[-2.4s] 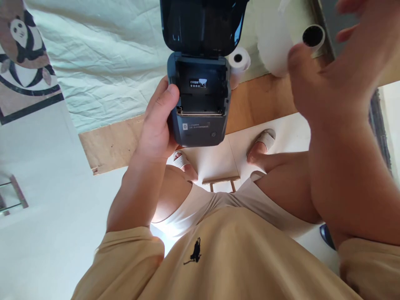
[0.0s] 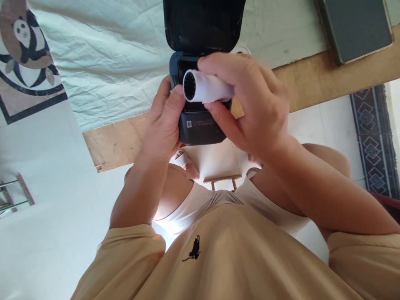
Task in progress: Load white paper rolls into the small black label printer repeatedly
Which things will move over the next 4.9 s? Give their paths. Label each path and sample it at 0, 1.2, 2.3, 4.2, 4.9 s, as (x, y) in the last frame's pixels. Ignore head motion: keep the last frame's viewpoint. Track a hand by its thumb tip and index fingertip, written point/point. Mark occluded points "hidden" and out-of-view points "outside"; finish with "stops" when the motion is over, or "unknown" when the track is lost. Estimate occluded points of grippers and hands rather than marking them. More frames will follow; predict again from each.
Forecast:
black label printer: (202, 88) (204, 84) (205, 97) (202, 88) (200, 87)
thin white paper roll with wide core: (208, 87) (205, 94) (208, 125) (202, 120) (201, 118)
left hand: (183, 77)/(194, 77) (202, 121)/(181, 53) (196, 96)/(199, 87) (164, 63)/(200, 69) (163, 64)/(186, 71)
right hand: (214, 100)/(201, 64) (205, 126)/(205, 115) unknown

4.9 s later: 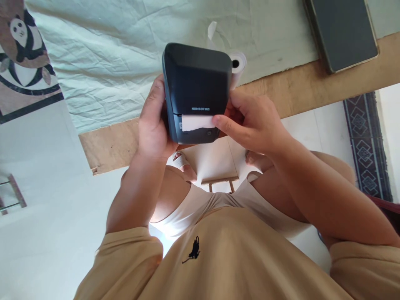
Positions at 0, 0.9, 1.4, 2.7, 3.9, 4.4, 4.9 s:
thin white paper roll with wide core: (198, 122) (200, 120) (204, 96) hidden (284, 45) stops
thick white paper roll with narrow core: (238, 66) (238, 66) (238, 66) (238, 66) (235, 69) (246, 91) (248, 90)
left hand: (161, 72)/(183, 78) (152, 69)/(204, 74) (177, 86)/(198, 74) (171, 84)/(194, 85) (170, 81)/(197, 86) (162, 80)/(198, 85) (161, 78)/(197, 88)
right hand: (210, 119)/(230, 121) (222, 108)/(245, 126) (243, 76)/(236, 39) unknown

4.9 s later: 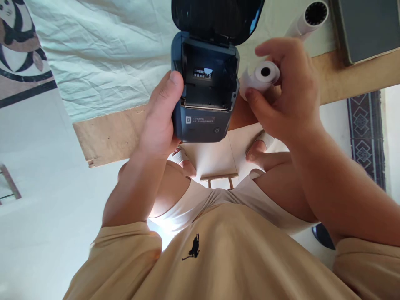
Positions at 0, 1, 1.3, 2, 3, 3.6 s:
black label printer: (206, 79) (205, 78) (202, 85) (197, 78) (207, 89) (204, 90)
thick white paper roll with narrow core: (261, 78) (241, 72) (230, 69) (204, 95) (209, 123) (205, 124)
left hand: (166, 54)/(205, 72) (182, 72)/(197, 80) (193, 94)/(199, 74) (179, 84)/(195, 66) (196, 100)/(191, 57) (195, 97)/(199, 77)

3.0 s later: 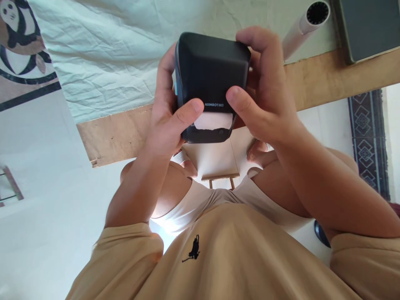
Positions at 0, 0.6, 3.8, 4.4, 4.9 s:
black label printer: (211, 88) (208, 89) (209, 88) (209, 86) (205, 81)
thick white paper roll with narrow core: (213, 121) (210, 122) (212, 120) (212, 119) (208, 114)
left hand: (201, 98)/(195, 56) (200, 95)/(203, 76) (198, 84)/(200, 74) (185, 80)/(202, 61) (162, 57)/(216, 58)
right hand: (232, 92)/(234, 49) (220, 109)/(228, 44) unknown

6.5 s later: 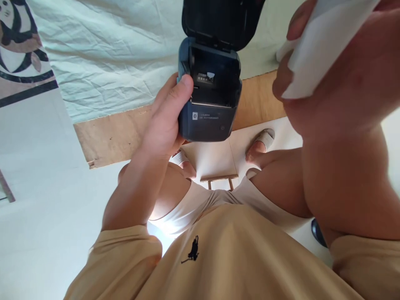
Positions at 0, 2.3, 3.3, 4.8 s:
black label printer: (210, 82) (210, 80) (208, 77) (200, 90)
thin white paper roll with wide core: (285, 52) (252, 63) (210, 93) (201, 124)
thick white paper roll with narrow core: (331, 42) hidden (269, 64) (269, 64)
left hand: (184, 68)/(205, 82) (186, 69)/(202, 85) (191, 93)/(196, 68) (187, 101)/(189, 70)
right hand: (327, 33)/(322, 0) (248, 76)/(247, 31) (207, 120)/(204, 111) (218, 120)/(235, 81)

